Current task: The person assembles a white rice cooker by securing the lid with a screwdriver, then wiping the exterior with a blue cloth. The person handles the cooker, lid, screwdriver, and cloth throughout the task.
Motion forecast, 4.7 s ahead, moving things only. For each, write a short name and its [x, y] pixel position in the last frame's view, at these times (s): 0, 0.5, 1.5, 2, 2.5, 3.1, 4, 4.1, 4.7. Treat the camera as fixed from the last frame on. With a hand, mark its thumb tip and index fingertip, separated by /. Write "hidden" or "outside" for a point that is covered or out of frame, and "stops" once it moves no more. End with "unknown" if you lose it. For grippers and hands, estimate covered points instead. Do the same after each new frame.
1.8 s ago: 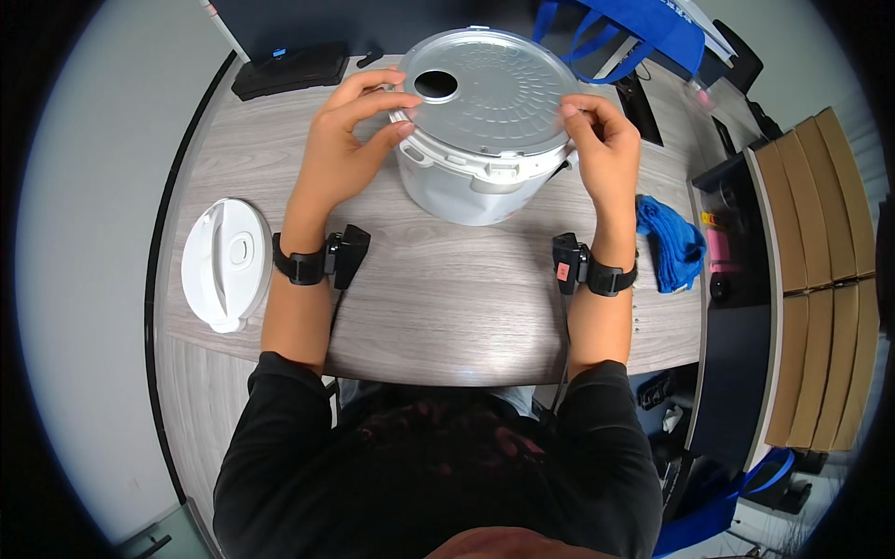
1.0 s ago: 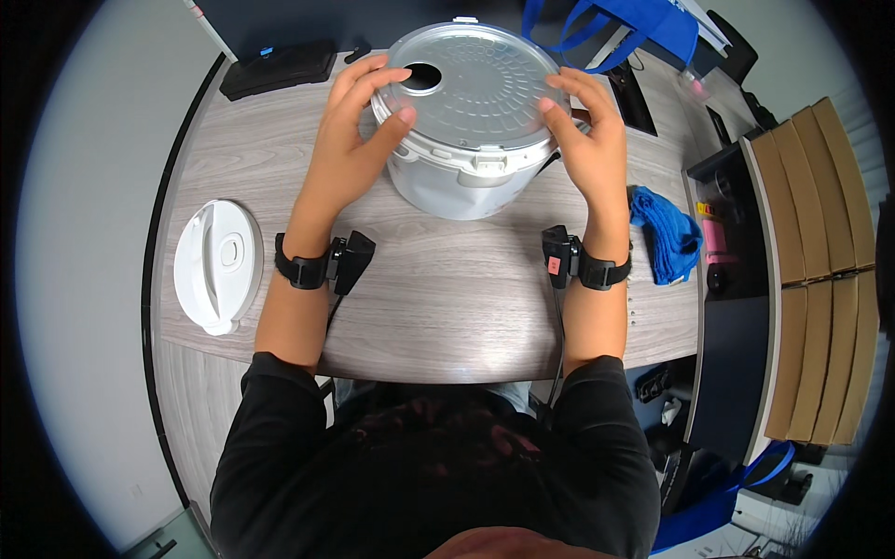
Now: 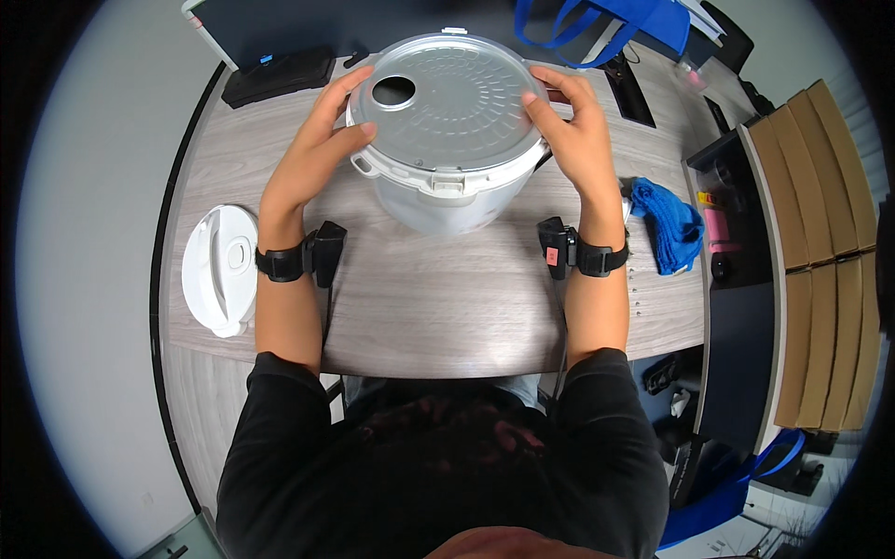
gray-handled screwdriver: [549, 152] [549, 152] [570, 141] [674, 232] [690, 305] [685, 309] [608, 215] [597, 208] [589, 201]
small screw: hidden hidden hidden hidden hidden [628, 302] [495, 269] [488, 268] [481, 269]
left hand: [368, 128]/[372, 71] [357, 106]/[348, 64] [464, 274]/[487, 226] [520, 302]/[539, 274] [617, 307]/[626, 293] [626, 303]/[627, 298] [486, 280]/[495, 260] [481, 276]/[490, 256] [472, 274]/[487, 255]
right hand: [520, 100]/[531, 73] [556, 95]/[551, 84] [562, 132]/[578, 136] [672, 225]/[678, 214] [688, 298]/[692, 292] [679, 304]/[687, 295] [590, 209]/[604, 176] [579, 205]/[594, 170] [569, 195]/[582, 157]

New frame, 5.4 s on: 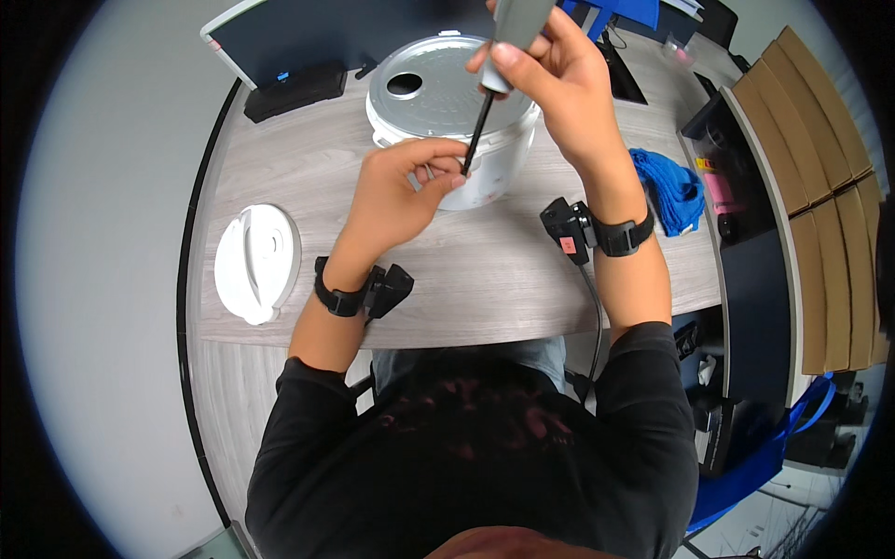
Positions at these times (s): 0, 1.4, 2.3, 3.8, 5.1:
gray-handled screwdriver: [503, 59] [428, 14] [435, 17] [438, 29] [416, 28]
small screw: [463, 173] [431, 133] hidden hidden [431, 137]
left hand: [456, 177]/[464, 153] [426, 130]/[430, 113] [445, 129]/[443, 115] [438, 119]/[440, 116] [433, 112]/[441, 123]
right hand: [479, 57]/[480, 17] [394, 41]/outside [401, 59]/[417, 14] [393, 67]/[407, 21] [396, 54]/[396, 22]

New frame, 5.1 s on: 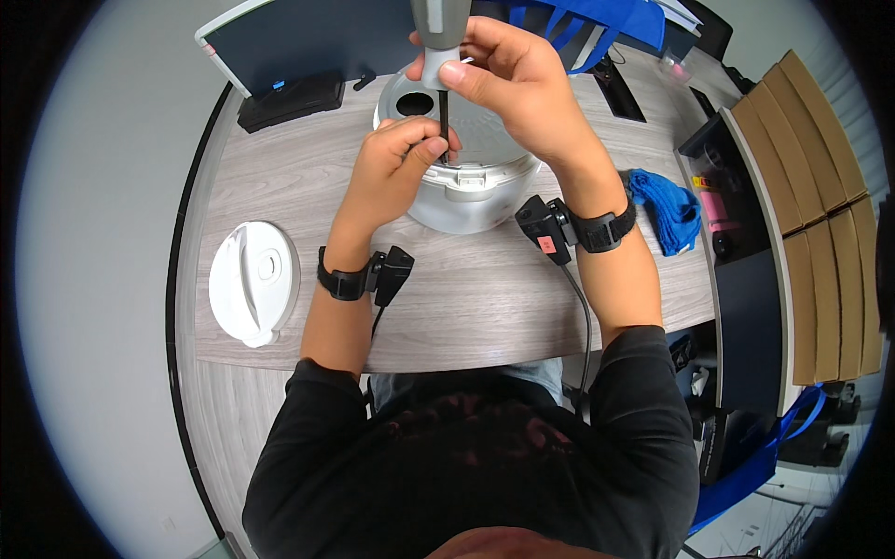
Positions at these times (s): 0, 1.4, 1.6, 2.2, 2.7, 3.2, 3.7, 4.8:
gray-handled screwdriver: [442, 50] [493, 148] [502, 150] [546, 142] [571, 143] [706, 251] [710, 280] [629, 206]
small screw: hidden hidden hidden hidden hidden hidden [638, 280] [535, 261]
left hand: [449, 137]/[454, 148] [401, 181]/[403, 125] [401, 183]/[404, 131] [498, 215]/[476, 166] [477, 202]/[481, 164] [598, 290]/[604, 278] [634, 284]/[638, 275] [533, 268]/[537, 254]
right hand: [421, 79]/[419, 40] [464, 183]/[468, 160] [473, 183]/[480, 161] [517, 169]/[519, 157] [543, 163]/[541, 150] [687, 248]/[688, 246] [696, 273]/[695, 272] [615, 203]/[602, 194]

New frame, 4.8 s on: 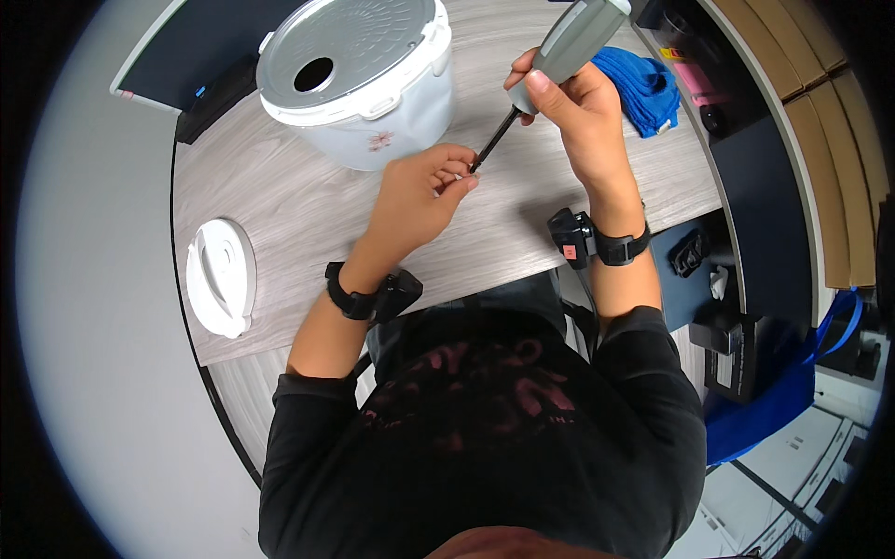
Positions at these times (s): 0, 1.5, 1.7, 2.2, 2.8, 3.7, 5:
gray-handled screwdriver: [548, 73] outside outside outside outside outside [403, 38]
small screw: [470, 170] [318, 91] [321, 94] [319, 97] [292, 100] hidden [384, 85]
left hand: [470, 179]/[472, 162] [332, 99]/[331, 66] [336, 98]/[336, 65] [333, 100]/[332, 67] [339, 79]/[345, 71] [336, 78]/[346, 75] [320, 128]/[295, 86]
right hand: [524, 73]/[510, 69] outside outside [244, 21]/outside [245, 17]/outside [256, 37]/[253, 1] [383, 85]/[385, 55]

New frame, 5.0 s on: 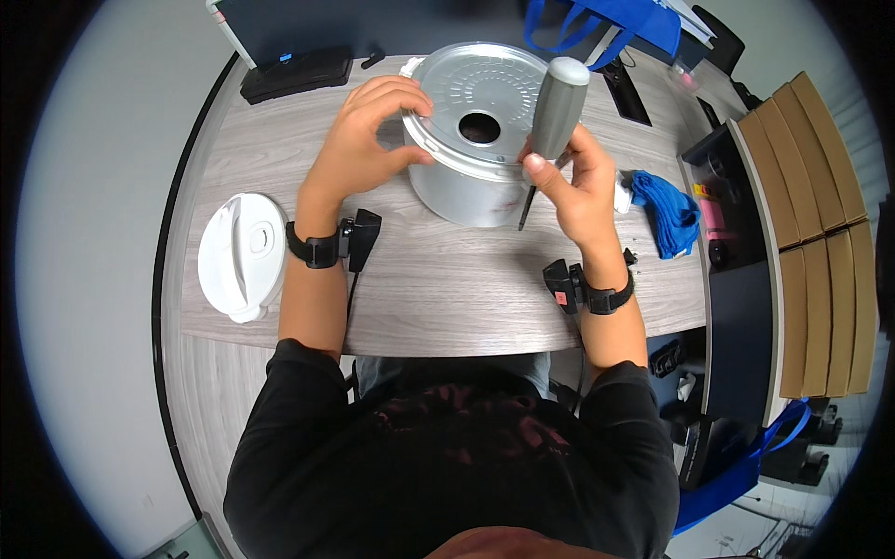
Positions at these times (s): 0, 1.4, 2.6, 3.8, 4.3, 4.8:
gray-handled screwdriver: [550, 131] [706, 268] [661, 213] [596, 170] [586, 135] [556, 36]
small screw: hidden [623, 265] [554, 253] [502, 246] [511, 239] [503, 156]
left hand: [431, 164]/[429, 116] [619, 272]/[620, 261] [544, 255]/[544, 252] [494, 250]/[506, 233] [492, 236]/[509, 215] [488, 158]/[503, 130]
right hand: [520, 162]/[525, 135] [695, 261]/[697, 255] [653, 209]/[643, 197] [585, 175]/[567, 148] [574, 150]/[556, 105] [521, 48]/[521, 21]

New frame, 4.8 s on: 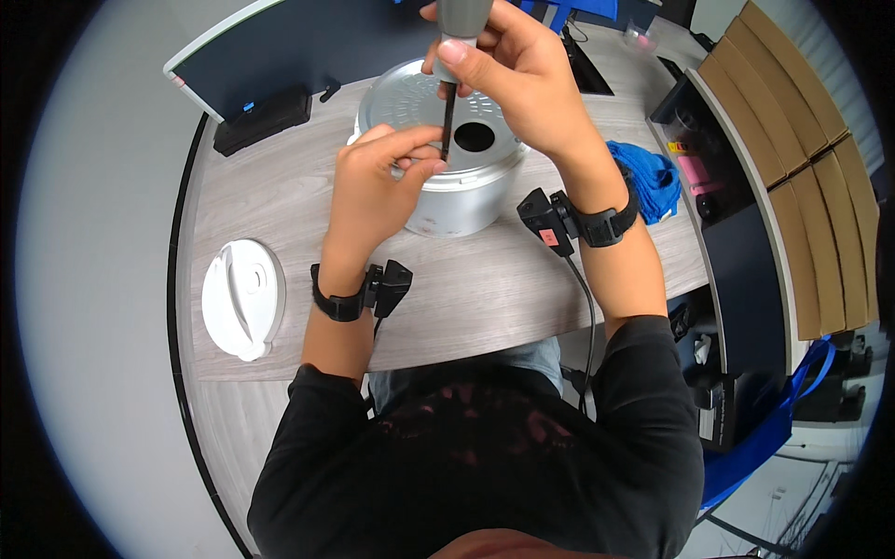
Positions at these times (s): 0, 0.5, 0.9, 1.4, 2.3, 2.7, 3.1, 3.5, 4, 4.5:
round silver metal lid: [442, 116] [442, 116] [442, 116] [442, 116] [442, 116] [442, 116] [442, 116] [446, 113] [452, 102] [451, 96]
gray-handled screwdriver: [459, 34] [458, 40] [453, 47] [451, 44] [446, 52] [439, 50] [505, 38] [484, 144] [530, 120] [519, 122]
left hand: [437, 164]/[444, 134] [439, 171]/[444, 140] [453, 162]/[447, 144] [449, 159]/[456, 150] [452, 155]/[456, 149] [445, 153]/[460, 148] [437, 161]/[451, 127] [377, 178]/[387, 130] [451, 188]/[429, 144] [478, 180]/[449, 142]
right hand: [426, 55]/[425, 29] [429, 66]/[427, 30] [406, 85]/[431, 35] [426, 80]/[429, 26] [405, 102]/[411, 53] [408, 90]/[414, 60] [467, 54]/[470, 39] [463, 186]/[469, 161] [507, 147]/[509, 136] [505, 146]/[514, 125]

